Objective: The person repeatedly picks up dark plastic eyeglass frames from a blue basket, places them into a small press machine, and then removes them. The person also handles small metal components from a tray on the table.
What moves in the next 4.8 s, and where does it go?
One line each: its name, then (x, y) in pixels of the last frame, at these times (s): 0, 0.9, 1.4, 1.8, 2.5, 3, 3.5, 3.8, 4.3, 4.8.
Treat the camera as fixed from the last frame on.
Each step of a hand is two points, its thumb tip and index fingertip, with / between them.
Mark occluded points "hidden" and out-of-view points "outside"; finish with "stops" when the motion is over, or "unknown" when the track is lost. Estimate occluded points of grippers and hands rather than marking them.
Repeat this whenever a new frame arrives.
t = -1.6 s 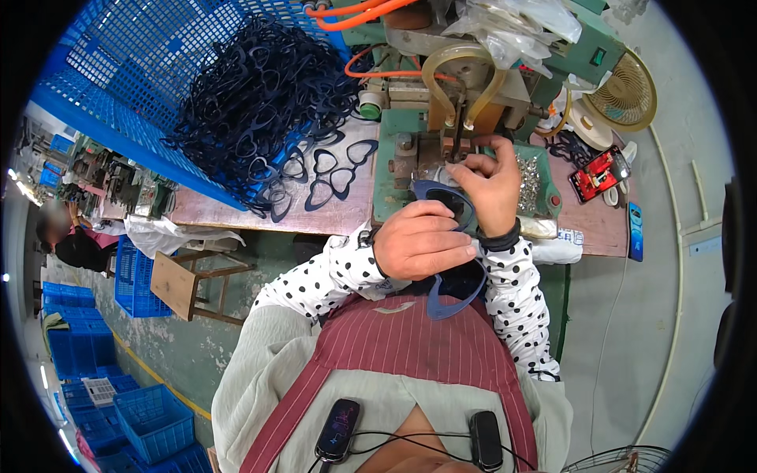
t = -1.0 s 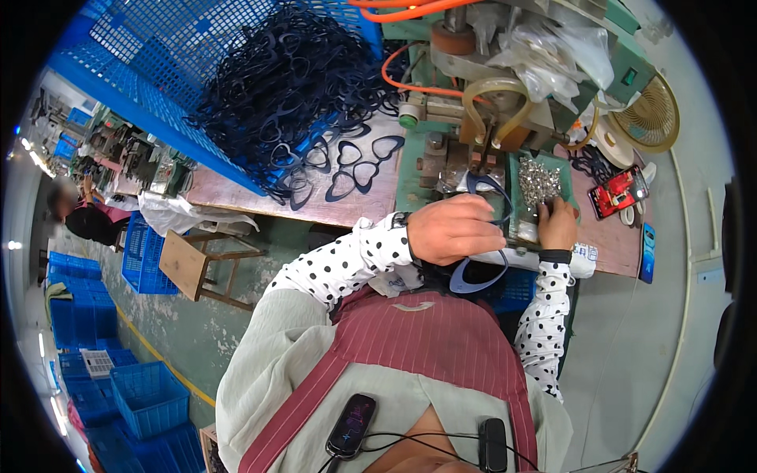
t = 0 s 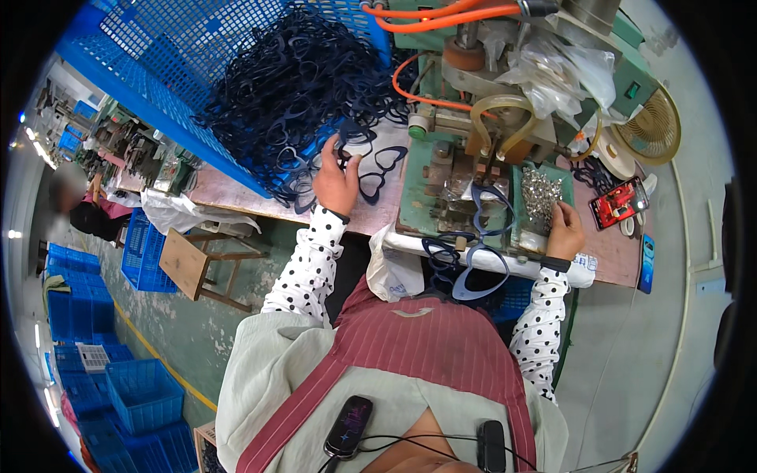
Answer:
navy heart-shaped eyeglass frame: (349, 147) (474, 262) (485, 241) (482, 241) (478, 243) (478, 243) hidden hidden hidden hidden
navy heart-shaped eyeglass frame: (382, 173) (382, 173) (382, 173) (382, 173) (370, 150) (444, 192) (467, 259) (477, 243) (482, 243) (478, 257)
left hand: (357, 158)/(337, 138) (473, 267)/(496, 260) (479, 253)/(505, 247) (465, 263)/(480, 235) (370, 158)/(363, 155) (465, 228)/(482, 218) (477, 263)/(493, 253) (474, 249)/(501, 248) (477, 263)/(499, 253) (368, 122)/(370, 102)
right hand: (555, 206)/(558, 202) (483, 180)/(508, 155) (546, 210)/(555, 202) (540, 203)/(544, 203) (541, 203)/(545, 199) (510, 191)/(509, 178) (483, 179)/(509, 156) (553, 199)/(569, 186) (542, 210)/(551, 205) (548, 210)/(550, 209)

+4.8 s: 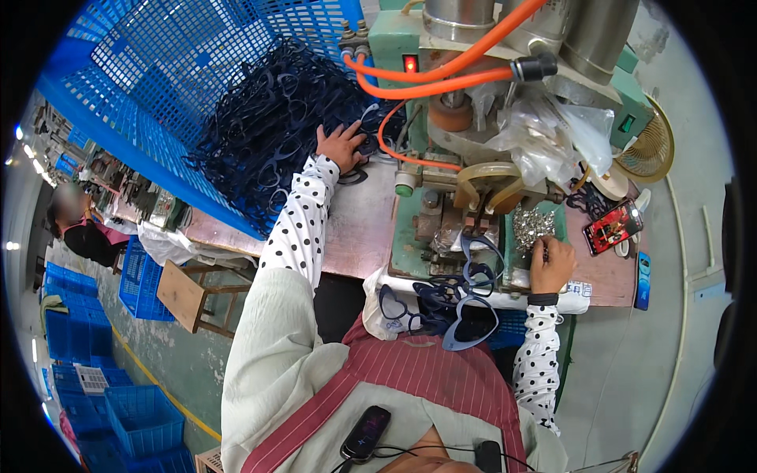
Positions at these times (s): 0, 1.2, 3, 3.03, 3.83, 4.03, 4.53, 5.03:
navy heart-shaped eyeglass frame: (472, 292) (466, 278) hidden hidden hidden hidden hidden hidden
navy heart-shaped eyeglass frame: hidden (352, 165) (472, 287) (472, 287) (472, 287) (466, 292) hidden hidden
navy heart-shaped eyeglass frame: hidden hidden hidden hidden (332, 185) (336, 226) (418, 227) (424, 205)
left hand: (360, 158)/(362, 137) (353, 171)/(345, 178) (353, 200)/(370, 198) (352, 202)/(368, 200) (344, 170)/(342, 170) (363, 207)/(350, 200) (426, 227)/(421, 208) (418, 184)/(417, 177)
right hand: (541, 242)/(544, 241) (473, 225)/(498, 203) (537, 236)/(540, 233) (537, 236)/(538, 233) (483, 232)/(497, 210) (473, 223)/(497, 201) (471, 221)/(501, 198) (475, 225)/(502, 207)

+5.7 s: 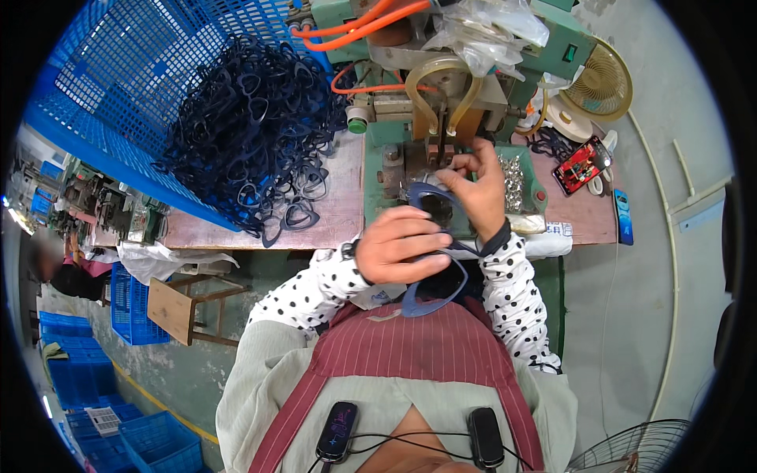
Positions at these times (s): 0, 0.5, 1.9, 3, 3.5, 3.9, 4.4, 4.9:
navy heart-shaped eyeglass frame: (431, 250) (446, 236) (428, 233) (355, 165) (355, 164) (339, 160) (338, 161) (356, 165)
left hand: (429, 254)/(441, 251) (444, 243)/(461, 228) (408, 220)/(409, 216) (341, 127)/(358, 128) (341, 121)/(359, 125) (326, 125)/(343, 127) (327, 125)/(344, 127) (342, 122)/(361, 126)
right hand: (443, 172)/(464, 141) (516, 179)/(523, 169) (502, 179)/(505, 177) (438, 176)/(453, 155) (483, 171)/(493, 158) (496, 183)/(502, 182) (502, 172)/(505, 169) (443, 177)/(452, 161)

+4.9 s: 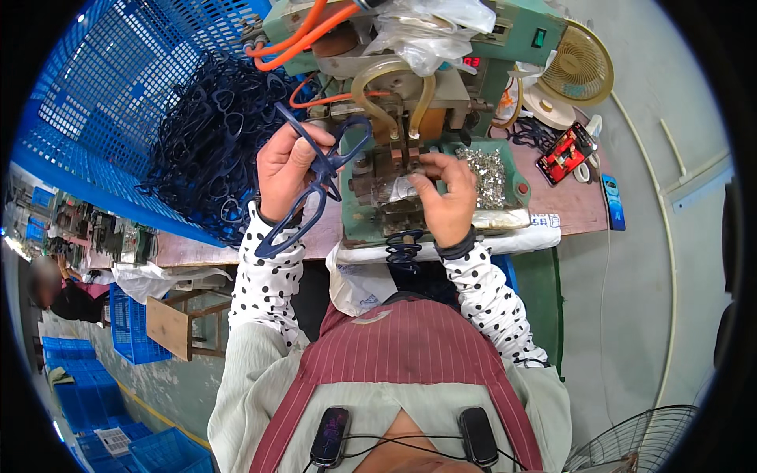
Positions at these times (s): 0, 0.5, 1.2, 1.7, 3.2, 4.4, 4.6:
navy heart-shaped eyeglass frame: (322, 176) (328, 172) (416, 245) (423, 233) (404, 233) hidden hidden
navy heart-shaped eyeglass frame: hidden hidden hidden hidden hidden (357, 185) (429, 236)
left hand: (301, 135)/(322, 137) (309, 138)/(330, 140) (415, 230)/(424, 233) (416, 210)/(432, 216) (305, 187)/(302, 182) (352, 183)/(358, 169) (423, 249)/(440, 233)
right hand: (415, 179)/(423, 162) (407, 177)/(425, 162) (475, 163)/(485, 151) (504, 167)/(511, 159) (486, 180)/(486, 176) (407, 176)/(431, 147) (460, 162)/(475, 141)

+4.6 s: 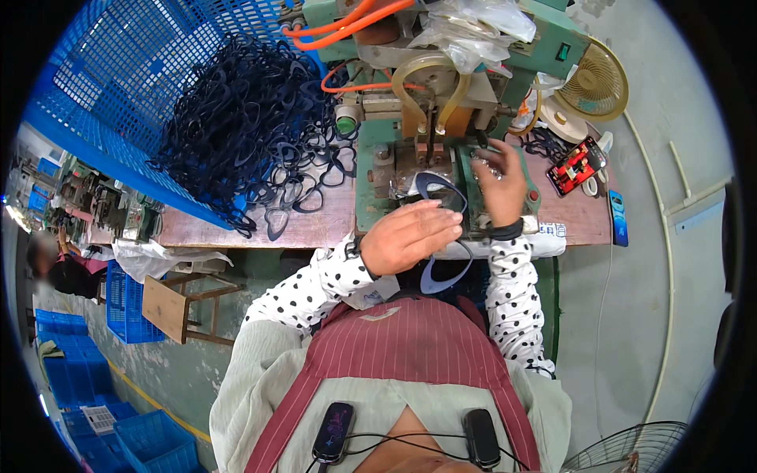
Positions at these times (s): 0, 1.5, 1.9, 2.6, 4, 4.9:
navy heart-shaped eyeglass frame: hidden hidden (303, 144) (330, 120) (433, 234) (433, 234)
left hand: (437, 245)/(456, 230) (300, 161)/(305, 150) (315, 143)/(315, 142) (362, 146)/(361, 124) (340, 141)/(335, 132) (320, 157)/(319, 150)
right hand: (477, 164)/(493, 145) (498, 177)/(499, 171) (448, 181)/(450, 163) (428, 173)/(449, 145) (494, 169)/(498, 172) (462, 176)/(462, 163)

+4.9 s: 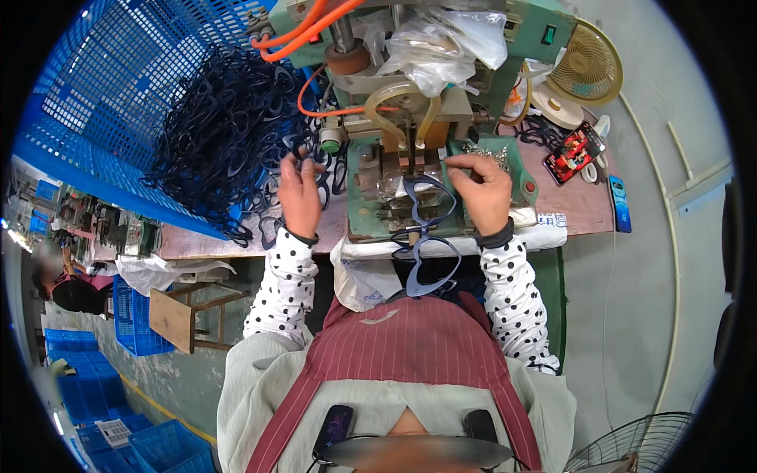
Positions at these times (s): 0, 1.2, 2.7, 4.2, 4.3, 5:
navy heart-shaped eyeglass frame: (304, 160) (433, 233) (429, 233) hidden hidden hidden
navy heart-shaped eyeglass frame: hidden hidden (308, 159) (431, 231) stops
left hand: (307, 162)/(306, 156) (432, 241)/(450, 227) (317, 159)/(312, 154) (361, 205)/(357, 193) (344, 193)/(338, 183) (296, 162)/(291, 153)
right hand: (452, 172)/(452, 158) (497, 186)/(506, 178) (438, 179)/(442, 161) (507, 173)/(508, 173) (508, 174)/(509, 174) (480, 168)/(481, 159)

